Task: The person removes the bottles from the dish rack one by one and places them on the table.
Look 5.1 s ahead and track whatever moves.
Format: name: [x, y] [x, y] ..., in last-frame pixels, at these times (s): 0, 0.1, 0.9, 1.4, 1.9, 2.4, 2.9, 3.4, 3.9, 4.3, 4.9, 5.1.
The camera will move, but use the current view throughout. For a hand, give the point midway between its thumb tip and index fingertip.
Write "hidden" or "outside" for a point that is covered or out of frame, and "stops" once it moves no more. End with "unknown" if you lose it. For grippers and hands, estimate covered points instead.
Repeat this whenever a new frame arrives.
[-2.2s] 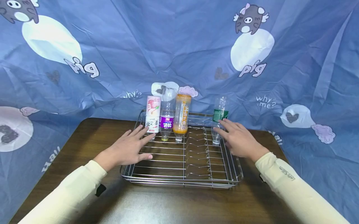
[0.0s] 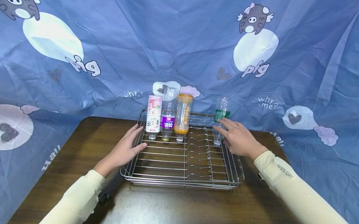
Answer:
left hand: [145, 134] [145, 134] [140, 132] [140, 133] [140, 133] [139, 135] stops

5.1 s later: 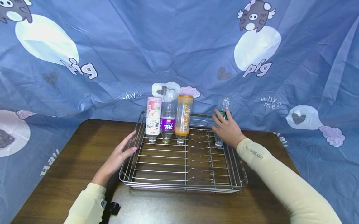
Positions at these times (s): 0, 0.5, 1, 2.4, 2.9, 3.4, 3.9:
clear plastic bottle with green label: [223, 119] [223, 119] [224, 118] [229, 120] [221, 124] [218, 126] [214, 127]
right hand: [214, 128] [216, 127] [215, 128] [222, 123] [215, 124] [212, 125] [211, 127]

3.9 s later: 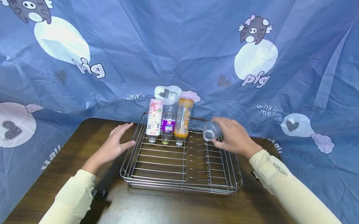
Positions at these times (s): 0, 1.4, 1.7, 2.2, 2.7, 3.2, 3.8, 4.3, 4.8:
clear plastic bottle with green label: [213, 129] [207, 128] [207, 128] [206, 129] [202, 130] stops
left hand: [134, 132] [154, 124] [161, 124] [167, 126] [175, 126] [178, 128] [179, 129] [182, 130] [185, 133]
right hand: [210, 129] [206, 127] [206, 128] [203, 129] stops

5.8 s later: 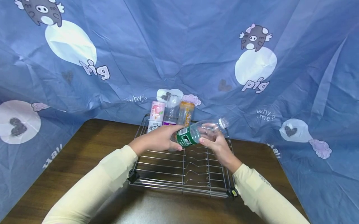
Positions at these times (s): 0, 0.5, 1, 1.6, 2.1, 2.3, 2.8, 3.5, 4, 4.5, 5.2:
clear plastic bottle with green label: [198, 133] [191, 129] [187, 129] [176, 124] [172, 124] [169, 120] [161, 116] [145, 112] [130, 105] [125, 108] [124, 117]
left hand: [183, 136] [179, 134] [174, 133] [164, 129] [160, 129] [159, 126] [154, 122] [141, 119] [130, 114] [126, 116] [126, 126]
right hand: [199, 131] [196, 132] [195, 133] [194, 134] [191, 136] stops

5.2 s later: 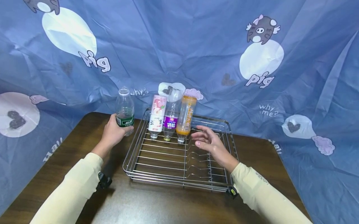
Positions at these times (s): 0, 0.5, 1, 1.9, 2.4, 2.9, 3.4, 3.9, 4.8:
clear plastic bottle with green label: [125, 112] [123, 116] [124, 119] [124, 120] [125, 122] stops
left hand: [127, 120] [126, 124] [126, 126] [127, 129] [127, 130] [127, 130] [127, 131] [127, 131] [125, 135]
right hand: [193, 133] [193, 132] [194, 131] [195, 127] [195, 125] [194, 122] [187, 122] [188, 122] [190, 121]

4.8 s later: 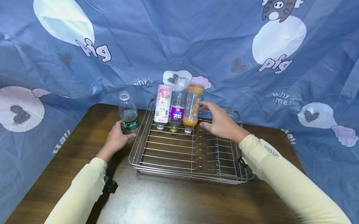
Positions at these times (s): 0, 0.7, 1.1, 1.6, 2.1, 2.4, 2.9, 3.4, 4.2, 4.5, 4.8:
left hand: [130, 127] [119, 119] [120, 111] [129, 105] [140, 102] [146, 100] [156, 98] [164, 98] [173, 103] [177, 100] [178, 100]
right hand: [197, 113] [199, 116] [200, 118] [205, 118] [211, 116] [215, 118] [218, 119] [220, 121] [221, 125] stops

